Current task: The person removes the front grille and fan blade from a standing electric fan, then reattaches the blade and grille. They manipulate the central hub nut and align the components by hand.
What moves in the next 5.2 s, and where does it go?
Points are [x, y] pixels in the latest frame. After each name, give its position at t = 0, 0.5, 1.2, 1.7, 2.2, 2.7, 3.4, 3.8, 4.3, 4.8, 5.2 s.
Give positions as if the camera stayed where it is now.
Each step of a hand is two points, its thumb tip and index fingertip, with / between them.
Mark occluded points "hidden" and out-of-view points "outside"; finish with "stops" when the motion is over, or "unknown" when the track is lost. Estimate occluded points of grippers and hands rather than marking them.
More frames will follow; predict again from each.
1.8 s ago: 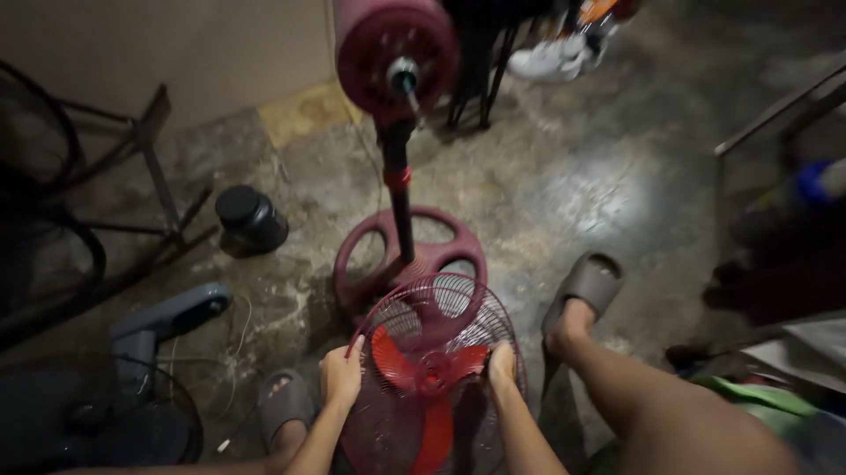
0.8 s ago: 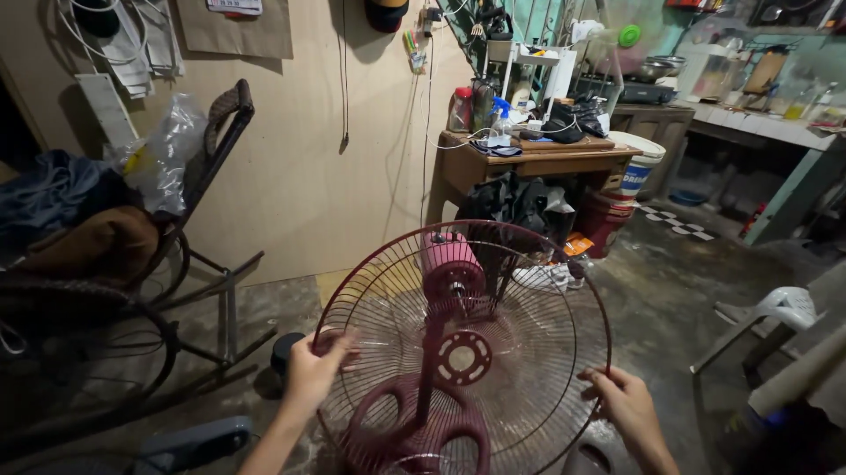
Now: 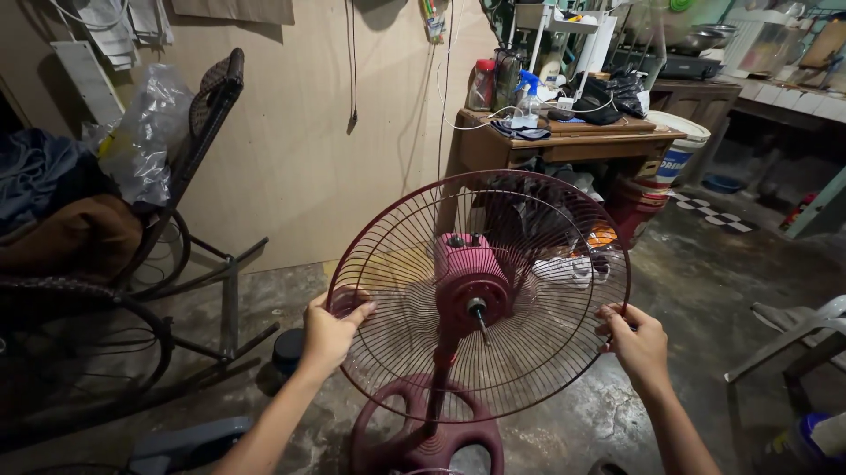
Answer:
maroon wire rear fan grille: [477, 301] [480, 294] [479, 288] [479, 293] [481, 282] [486, 280] [478, 283] [482, 284] stops
black plastic hub nut: hidden hidden hidden [507, 363] [479, 352] [475, 354] [535, 341] [504, 337] [486, 299] stops
left hand: [371, 304]/[365, 297] [373, 296]/[368, 290] [372, 290]/[363, 285] [373, 292]/[366, 285] [378, 293]/[360, 273] [461, 309]/[483, 289] [470, 318]/[493, 277] [473, 317]/[496, 277] [470, 316]/[482, 275] stops
right hand: [607, 308]/[599, 309] [604, 306]/[597, 307] [584, 358]/[588, 340] [498, 361]/[507, 334] [471, 362]/[485, 310] [463, 358]/[481, 314] [520, 347]/[539, 334] [486, 348]/[517, 323] [474, 312]/[498, 289] [470, 311]/[494, 286] [471, 312]/[488, 286]

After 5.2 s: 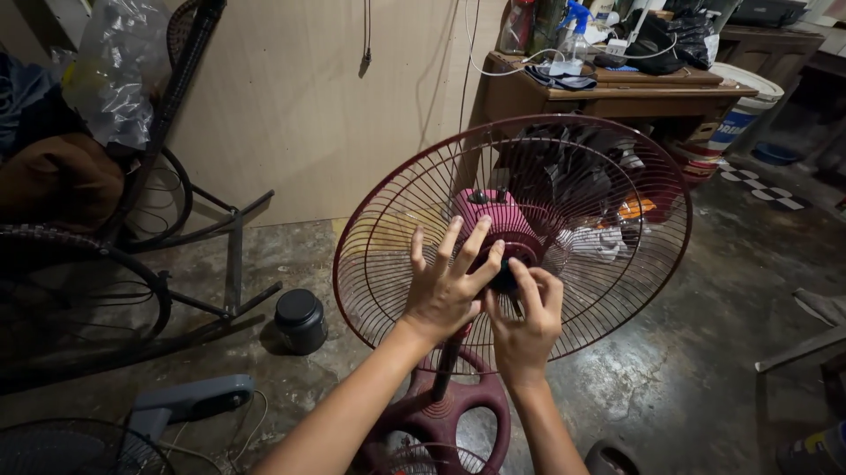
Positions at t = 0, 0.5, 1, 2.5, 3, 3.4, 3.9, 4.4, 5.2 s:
maroon wire rear fan grille: [510, 251] [508, 249] [506, 248] [464, 247] [463, 236] [460, 238] [457, 239] [471, 240] [495, 249]
right hand: [489, 286]/[512, 257] [491, 287]/[507, 257] [491, 279]/[534, 270] [479, 288]/[500, 256] [481, 267]/[521, 251] [504, 253]/[514, 283] [485, 261]/[511, 266] [475, 281]/[513, 250] [513, 266]/[529, 262]

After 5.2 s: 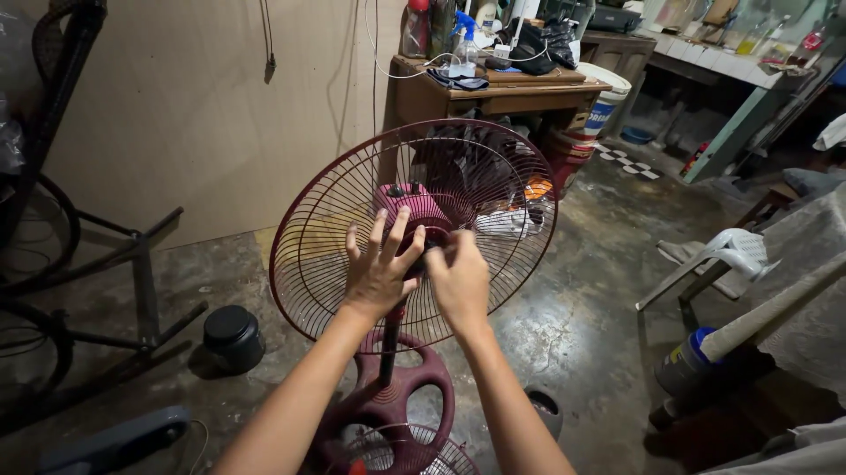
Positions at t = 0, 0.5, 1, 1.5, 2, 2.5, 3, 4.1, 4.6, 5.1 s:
left hand: [417, 277]/[421, 230] [414, 277]/[421, 231] [414, 274]/[422, 232] [413, 277]/[423, 234] [413, 273]/[424, 236] [414, 278]/[425, 237] [415, 280]/[423, 236] [418, 280]/[422, 239] [412, 280]/[422, 239] [369, 325]/[388, 275]
right hand: [432, 250]/[446, 245] [435, 236]/[438, 253] [418, 251]/[440, 249] [413, 259]/[436, 247] [415, 266]/[439, 246] [430, 245]/[448, 256] [427, 253]/[443, 253] [439, 248]/[432, 273] [455, 262]/[440, 287] [385, 364]/[405, 339]

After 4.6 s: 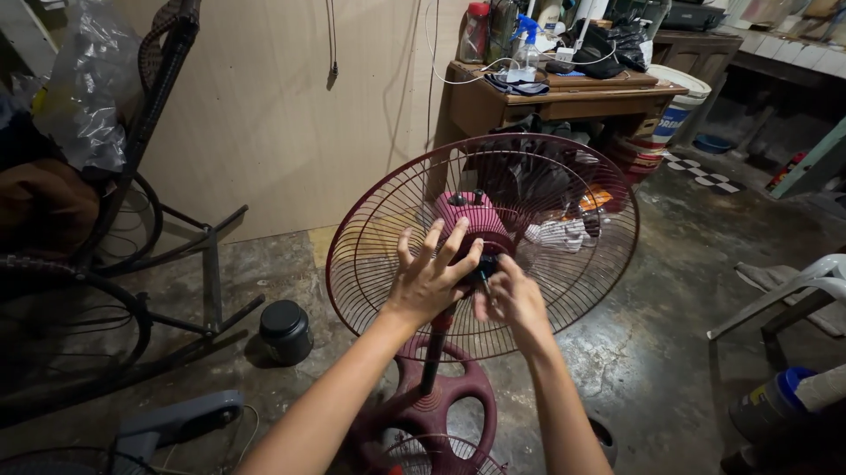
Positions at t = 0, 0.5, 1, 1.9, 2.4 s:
red fan blade: [391, 471] [391, 471] [391, 471] outside [455, 474]
left hand: [468, 287]/[481, 246] [426, 331]/[448, 282] [435, 372]/[442, 363] [422, 391]/[433, 383] [434, 367]/[430, 351]
right hand: [513, 270]/[496, 296] [434, 370]/[454, 346] [439, 361]/[449, 342] outside outside/[485, 450]

